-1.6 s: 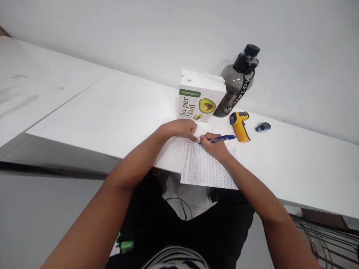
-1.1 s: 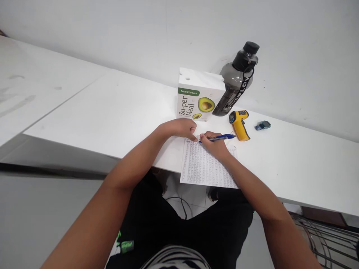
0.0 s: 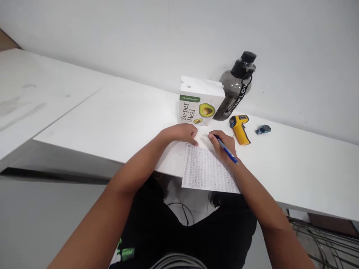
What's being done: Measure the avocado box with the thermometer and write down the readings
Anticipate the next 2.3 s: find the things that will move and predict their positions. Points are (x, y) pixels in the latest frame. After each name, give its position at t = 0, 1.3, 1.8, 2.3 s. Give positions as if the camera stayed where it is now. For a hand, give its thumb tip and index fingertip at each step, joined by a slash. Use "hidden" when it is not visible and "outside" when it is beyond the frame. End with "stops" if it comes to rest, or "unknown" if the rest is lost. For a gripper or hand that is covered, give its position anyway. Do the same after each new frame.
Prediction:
blue ballpoint pen: (224, 149) (208, 142) stops
yellow infrared thermometer: (240, 129) (241, 125) (228, 126) (222, 129)
white avocado Super Meal box: (200, 103) (196, 106) (189, 104) (196, 108)
left hand: (198, 146)/(190, 138) (191, 105)/(174, 93) (185, 95)/(179, 96) (192, 100)/(188, 100)
right hand: (209, 134)/(208, 134) (231, 130)/(239, 128) (221, 141)/(218, 125) (214, 143)/(213, 126)

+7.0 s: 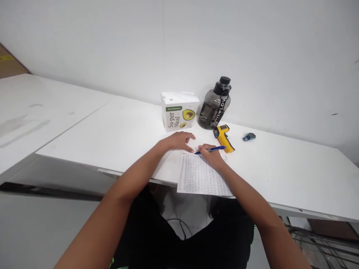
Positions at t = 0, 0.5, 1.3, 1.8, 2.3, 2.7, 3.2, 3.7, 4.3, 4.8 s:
blue ballpoint pen: (211, 150) (211, 150) (212, 149) (212, 150) (214, 148) (211, 150) (206, 149) (199, 153) (195, 152) (195, 154)
right hand: (198, 146)/(198, 153) (199, 146)/(199, 154) (199, 146)/(200, 154) (199, 146)/(201, 154) (205, 140)/(201, 147) (203, 143)/(201, 139) (204, 144)/(203, 138) (202, 149)/(196, 143) (201, 149)/(198, 138) (214, 138)/(213, 135)

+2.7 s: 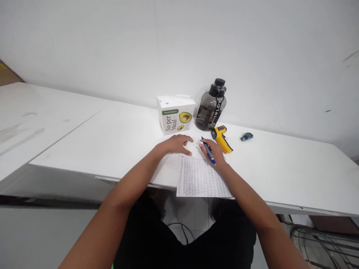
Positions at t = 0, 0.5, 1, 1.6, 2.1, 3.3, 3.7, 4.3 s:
blue ballpoint pen: (209, 152) (204, 152) (197, 155) (193, 155) stops
white avocado Super Meal box: (176, 115) (176, 115) (176, 115) (176, 115) (176, 115) (175, 115) (178, 118) (183, 123)
left hand: (191, 155)/(193, 143) (191, 155)/(193, 143) (192, 155)/(193, 143) (192, 155)/(193, 143) (193, 153)/(192, 142) (174, 116)/(152, 109) unknown
right hand: (201, 145)/(199, 141) (202, 146)/(201, 140) (200, 151)/(195, 145) (199, 151)/(196, 141) (212, 140)/(211, 137) (215, 141)/(223, 138) (214, 142)/(216, 140) (200, 149)/(200, 139)

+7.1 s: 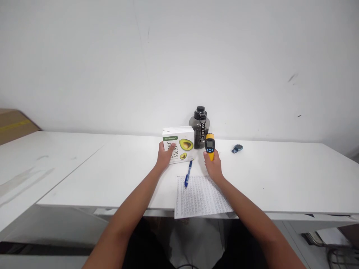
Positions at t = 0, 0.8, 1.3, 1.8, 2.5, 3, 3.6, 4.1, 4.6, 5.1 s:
blue ballpoint pen: (188, 174) (188, 174) (188, 174) (188, 174) (188, 174) (188, 174) (189, 177) (207, 173) (202, 168) (201, 169)
yellow infrared thermometer: (210, 146) (210, 146) (210, 149) (210, 150) (209, 151) (208, 150) (212, 155) stops
left hand: (175, 142)/(169, 142) (175, 142)/(169, 142) (175, 142)/(169, 142) (175, 141)/(169, 142) (175, 142)/(169, 142) (175, 142)/(169, 142) (175, 142)/(169, 141) (175, 142)/(169, 142) (179, 147)/(172, 140) (180, 147)/(173, 141)
right hand: (205, 152)/(207, 148) (207, 151)/(211, 145) (208, 155)/(214, 149) (208, 157)/(212, 151) (208, 158)/(212, 153) (210, 156)/(212, 150) (197, 169)/(191, 167) (192, 166)/(195, 166) (189, 168)/(193, 176) (190, 169)/(194, 176)

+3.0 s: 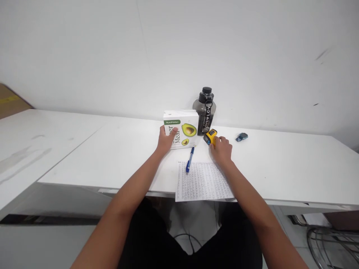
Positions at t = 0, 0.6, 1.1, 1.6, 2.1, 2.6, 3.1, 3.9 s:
blue ballpoint pen: (190, 161) (190, 164) (210, 161) (205, 156) stops
left hand: (177, 127)/(170, 126) (177, 127)/(170, 126) (177, 127)/(170, 126) (181, 133)/(173, 125) stops
right hand: (213, 144)/(215, 138) (198, 156)/(192, 154) (194, 153)/(196, 153) (191, 154)/(195, 162) (191, 155)/(195, 163) (191, 156)/(195, 163) (192, 156)/(196, 163) (192, 154)/(198, 162)

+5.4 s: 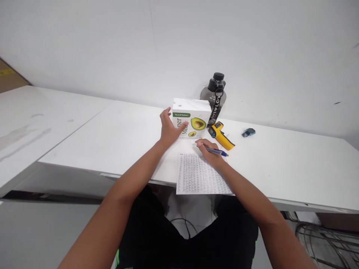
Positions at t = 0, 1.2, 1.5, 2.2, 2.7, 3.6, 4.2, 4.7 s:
blue ballpoint pen: (212, 150) (194, 147) (193, 142) (193, 148) stops
yellow infrared thermometer: (220, 136) (220, 136) (220, 136) (217, 132) (217, 133) (208, 132) (205, 133) (203, 134)
white avocado Super Meal box: (191, 120) (191, 119) (191, 120) (191, 120) (191, 120) (181, 119) (185, 120) (189, 120)
left hand: (187, 123)/(171, 107) (187, 122)/(175, 110) (187, 122)/(175, 109) (187, 122)/(175, 110) (186, 121)/(175, 110) (176, 112)/(166, 110) (181, 116)/(174, 114) (185, 120)/(175, 113)
right hand: (198, 142)/(195, 145) (203, 146)/(201, 141) (202, 145)/(202, 142) (216, 133)/(217, 133) (214, 139)/(222, 136) (207, 142)/(207, 132) (204, 144)/(204, 137) (203, 146)/(203, 135)

